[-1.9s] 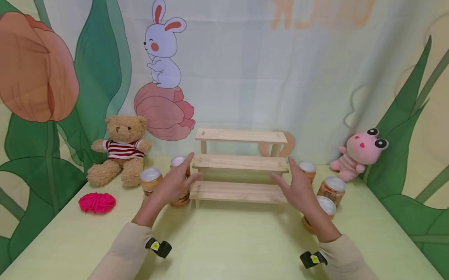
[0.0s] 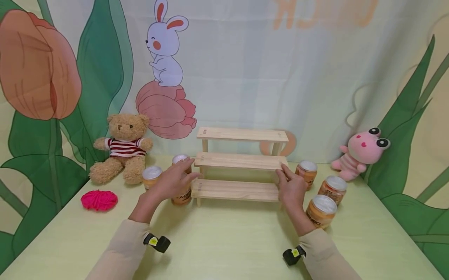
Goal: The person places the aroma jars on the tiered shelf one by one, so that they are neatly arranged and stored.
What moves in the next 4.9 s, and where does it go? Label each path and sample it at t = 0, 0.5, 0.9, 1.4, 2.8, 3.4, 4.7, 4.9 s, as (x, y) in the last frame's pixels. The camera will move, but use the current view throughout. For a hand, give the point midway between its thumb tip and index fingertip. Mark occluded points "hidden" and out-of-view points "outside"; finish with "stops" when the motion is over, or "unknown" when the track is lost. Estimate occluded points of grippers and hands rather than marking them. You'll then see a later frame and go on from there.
orange aroma jar with white lid: (152, 180) (152, 180) (152, 180) (156, 182) (157, 153) (194, 141) (219, 123) (220, 122)
left hand: (200, 164) (179, 161) (170, 162) (164, 168) (161, 142) (198, 132) (223, 113) (223, 113)

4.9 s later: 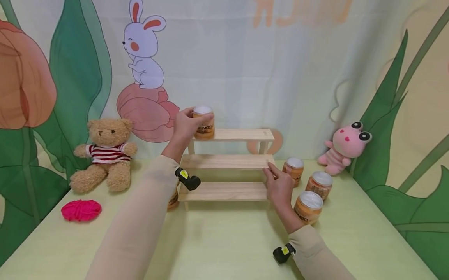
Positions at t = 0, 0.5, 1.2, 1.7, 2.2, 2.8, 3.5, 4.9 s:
orange aroma jar with white lid: (173, 198) (173, 198) (173, 198) (173, 198) (173, 198) (173, 198) (165, 194) (166, 193)
left hand: (207, 113) (208, 111) (188, 123) (181, 143) (176, 158) (175, 165) (174, 177) (173, 184)

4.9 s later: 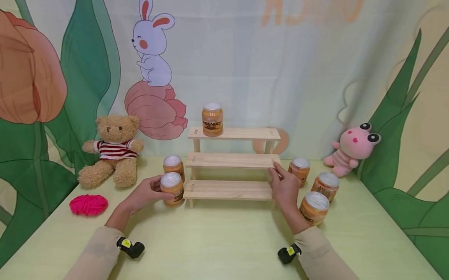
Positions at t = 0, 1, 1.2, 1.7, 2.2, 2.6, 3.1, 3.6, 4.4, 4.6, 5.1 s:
orange aroma jar with white lid: (173, 190) (171, 183) (171, 182) (172, 180) (193, 178) (206, 175) (214, 173) (227, 166) (249, 150) (251, 147) (252, 137)
left hand: (178, 182) (175, 177) (176, 177) (176, 175) (196, 173) (210, 168) (217, 165) (229, 159) (250, 146) (252, 141) (250, 129)

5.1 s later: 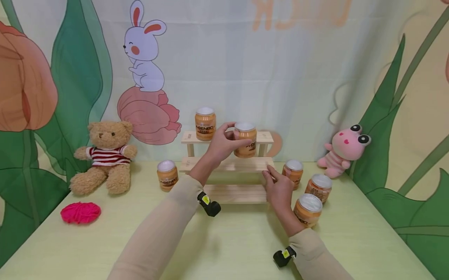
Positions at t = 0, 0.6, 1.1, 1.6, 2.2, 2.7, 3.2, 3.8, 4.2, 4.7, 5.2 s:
orange aroma jar with white lid: (245, 140) (245, 134) (244, 130) (243, 126) stops
left hand: (242, 132) (243, 126) (241, 123) (241, 121) (241, 126) (241, 125) (231, 131) (196, 144) (174, 149) (165, 157) (169, 164)

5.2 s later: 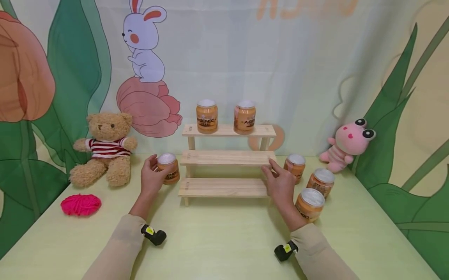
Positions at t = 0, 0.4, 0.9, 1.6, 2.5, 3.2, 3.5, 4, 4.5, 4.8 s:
orange aroma jar with white lid: (168, 169) (168, 169) (168, 169) (163, 164) (158, 156) (174, 148) (182, 147) (200, 145) (211, 145) (212, 144)
left hand: (170, 158) (173, 159) (172, 159) (167, 153) (164, 145) (178, 138) (186, 136) (201, 134) (213, 133) (214, 133)

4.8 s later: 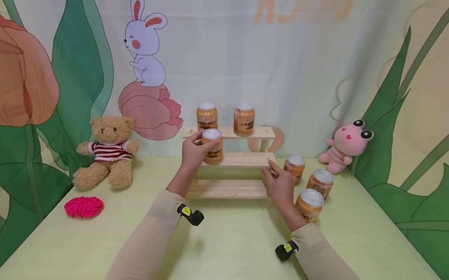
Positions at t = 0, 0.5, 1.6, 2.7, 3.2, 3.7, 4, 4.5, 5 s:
left hand: (214, 135) (214, 135) (191, 145) (197, 158) stops
right hand: (263, 162) (263, 162) (262, 162) (262, 162) (267, 162) (295, 164) (310, 165) (312, 171) (312, 176)

